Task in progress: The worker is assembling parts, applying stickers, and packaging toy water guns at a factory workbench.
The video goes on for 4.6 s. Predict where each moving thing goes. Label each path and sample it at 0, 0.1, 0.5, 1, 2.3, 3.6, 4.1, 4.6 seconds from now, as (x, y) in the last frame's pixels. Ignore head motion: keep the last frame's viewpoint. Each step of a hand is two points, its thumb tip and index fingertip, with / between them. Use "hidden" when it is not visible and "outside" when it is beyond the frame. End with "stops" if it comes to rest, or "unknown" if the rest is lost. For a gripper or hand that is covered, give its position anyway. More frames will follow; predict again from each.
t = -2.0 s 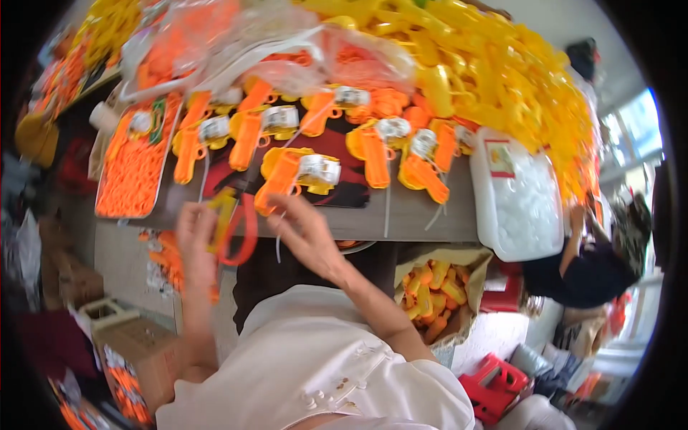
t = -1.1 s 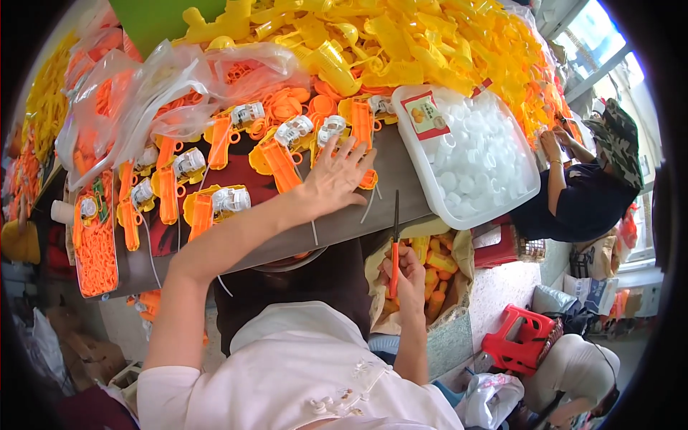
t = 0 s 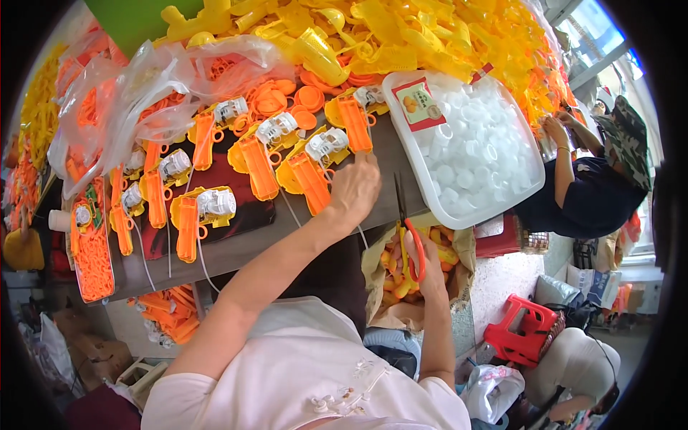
scissors with red and yellow handles: (407, 234) (407, 230) (396, 217) (395, 215) (360, 265) (315, 265) (306, 261) (273, 295)
left hand: (375, 181)/(365, 173) (369, 177)/(360, 170) (373, 172)/(368, 167) (374, 173)/(368, 167) (336, 229)/(327, 227) (277, 225)/(271, 218) (276, 227)/(275, 211) (205, 266)/(212, 257)
right hand: (408, 228)/(393, 239) (408, 221)/(394, 235) (399, 199)/(382, 228) (397, 196)/(382, 227) (353, 266)/(350, 271) (314, 254)/(308, 277) (302, 247)/(301, 269) (267, 287)/(269, 300)

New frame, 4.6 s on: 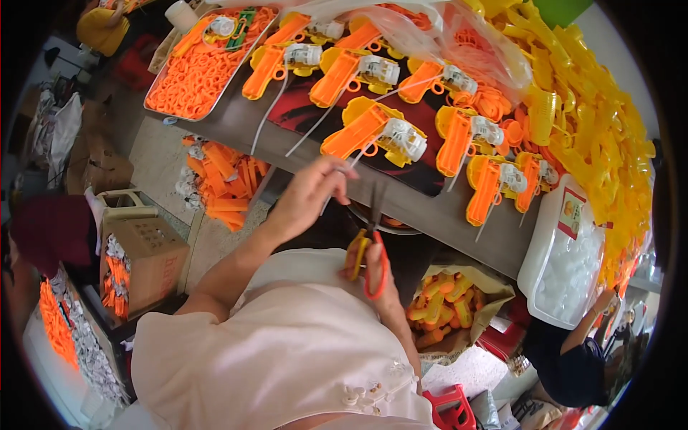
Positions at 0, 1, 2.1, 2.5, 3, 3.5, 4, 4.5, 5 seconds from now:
scissors with red and yellow handles: (370, 249) (324, 236) (313, 184) (291, 177) (256, 165) (272, 169) (396, 206) (396, 190) (395, 167)
left hand: (341, 177)/(353, 175) (323, 183)/(318, 177) (317, 126)/(310, 121) (270, 122)/(258, 118) (255, 120)/(249, 118) (231, 118)/(239, 113) (368, 140)/(370, 115) (382, 106)/(374, 100) (402, 113)/(391, 106)
right hand: (380, 242)/(353, 248) (321, 227)/(310, 241) (316, 161)/(302, 192) (291, 155)/(278, 189) (253, 142)/(248, 178) (270, 151)/(263, 185) (396, 198)/(374, 209) (411, 176)/(374, 193) (414, 145)/(371, 170)

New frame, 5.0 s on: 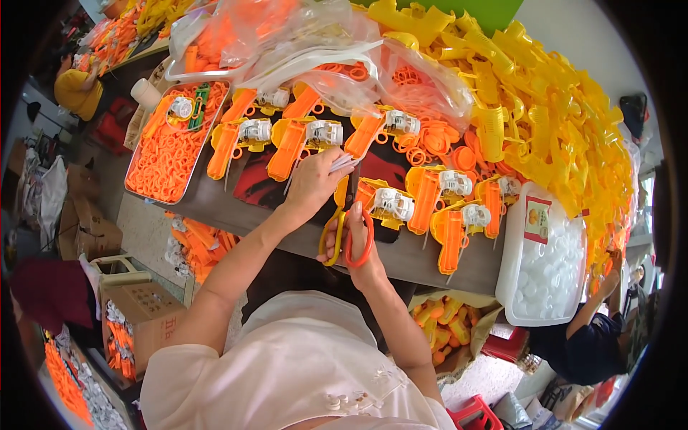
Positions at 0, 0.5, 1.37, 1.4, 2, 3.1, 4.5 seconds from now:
scissors with red and yellow handles: (349, 224) (350, 221) (352, 223) (344, 219) (334, 211) (290, 179) (231, 191)
left hand: (351, 168)/(341, 163) (359, 170)/(346, 166) (260, 242)/(263, 212) (270, 217)/(269, 188) (301, 136)/(297, 133) (281, 134)/(281, 129) (230, 136)/(225, 136)
right hand: (362, 201)/(329, 229) (364, 198)/(332, 225) (362, 205)/(341, 236) (354, 203)/(334, 234) (339, 192)/(325, 219) (296, 161)/(281, 190) (232, 160)/(222, 197)

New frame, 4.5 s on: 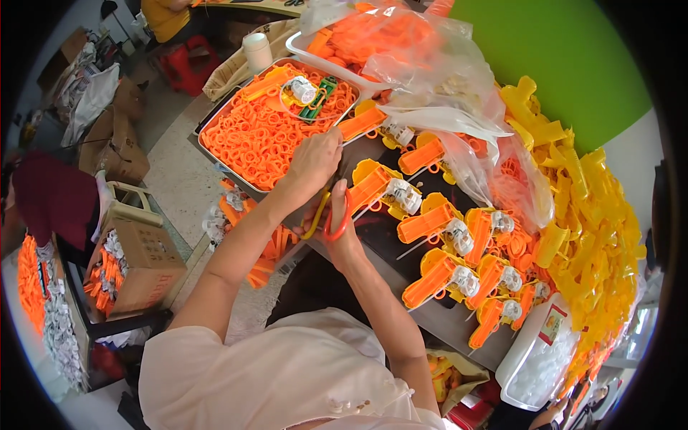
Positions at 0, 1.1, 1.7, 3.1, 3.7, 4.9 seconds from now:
scissors with red and yellow handles: (330, 206) (328, 211) (353, 167) (260, 224) (247, 230) (234, 112)
orange and yellow toy gun: (284, 86) (281, 85) (280, 83) (277, 129) stops
left hand: (340, 146)/(334, 143) (258, 108)/(256, 91) (258, 99)/(248, 82) (249, 177)/(246, 171) (248, 177)/(243, 176) (259, 111)/(249, 85)
right hand: (348, 179)/(314, 206) (345, 192)/(324, 215) (324, 161)/(324, 163) (259, 211)/(250, 237) (245, 217)/(240, 238) (322, 252)/(319, 242)

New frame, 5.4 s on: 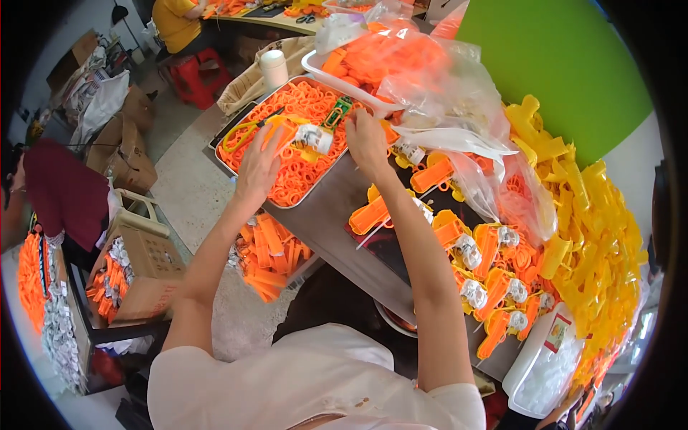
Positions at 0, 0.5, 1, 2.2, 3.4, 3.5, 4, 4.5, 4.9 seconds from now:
green plastic tool: (338, 113) (326, 107) (425, 131) (493, 392) (473, 338) (477, 337) (505, 353) (495, 363) (526, 369)
orange and yellow toy gun: (536, 302) (536, 302) hidden (524, 304) (386, 267) (392, 265) (389, 258) stops
orange and yellow toy gun: (295, 135) (338, 268) (363, 229) (358, 208) stops
left hand: (275, 160)/(280, 127) (305, 278)/(325, 257) (339, 249)/(354, 228) (529, 282)/(529, 276) (397, 241)/(403, 240) (402, 242)/(406, 239) (473, 218)/(471, 217) (499, 254)/(503, 247) (489, 324)/(511, 310)
right hand: (346, 121)/(353, 119) (317, 110)/(347, 96) (410, 126)/(409, 129) (491, 387)/(487, 384) (468, 334)/(461, 332) (472, 332)/(465, 331) (505, 349)/(501, 344) (491, 355)/(487, 351) (522, 360)/(518, 358)

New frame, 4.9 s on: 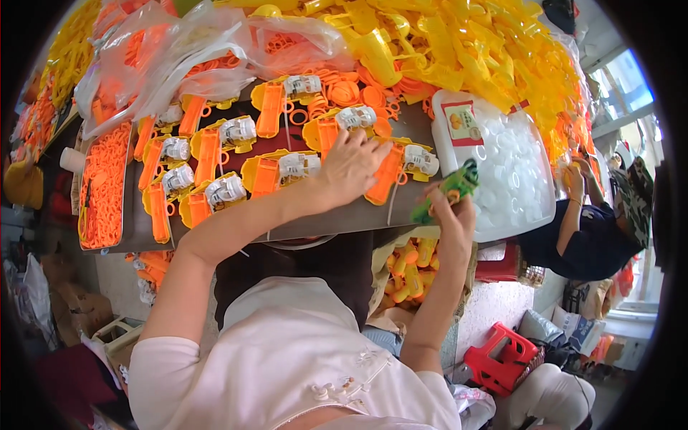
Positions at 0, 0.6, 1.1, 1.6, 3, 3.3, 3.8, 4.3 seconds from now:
green plastic tool: (446, 192) (427, 125) (410, 120) (422, 104) (338, 55) (287, 53) (285, 59) (304, 63)
orange and yellow toy gun: (277, 173) (277, 173) (277, 173) (265, 179) (275, 183) stops
orange and yellow toy gun: (398, 167) (399, 161) (400, 166) (370, 173) stops
left hand: (373, 178)/(384, 147) (389, 178)/(379, 144) (385, 181)/(376, 151) (326, 148)/(315, 134) (294, 112)/(279, 97) (289, 105)/(272, 95) (292, 111)/(273, 104) (276, 140)/(253, 126)
right hand: (435, 187)/(433, 186) (419, 119)/(426, 115) (402, 116)/(406, 109) (410, 101)/(415, 94) (329, 54)/(332, 52) (276, 54)/(283, 50) (274, 61)/(282, 55) (289, 64)/(295, 58)

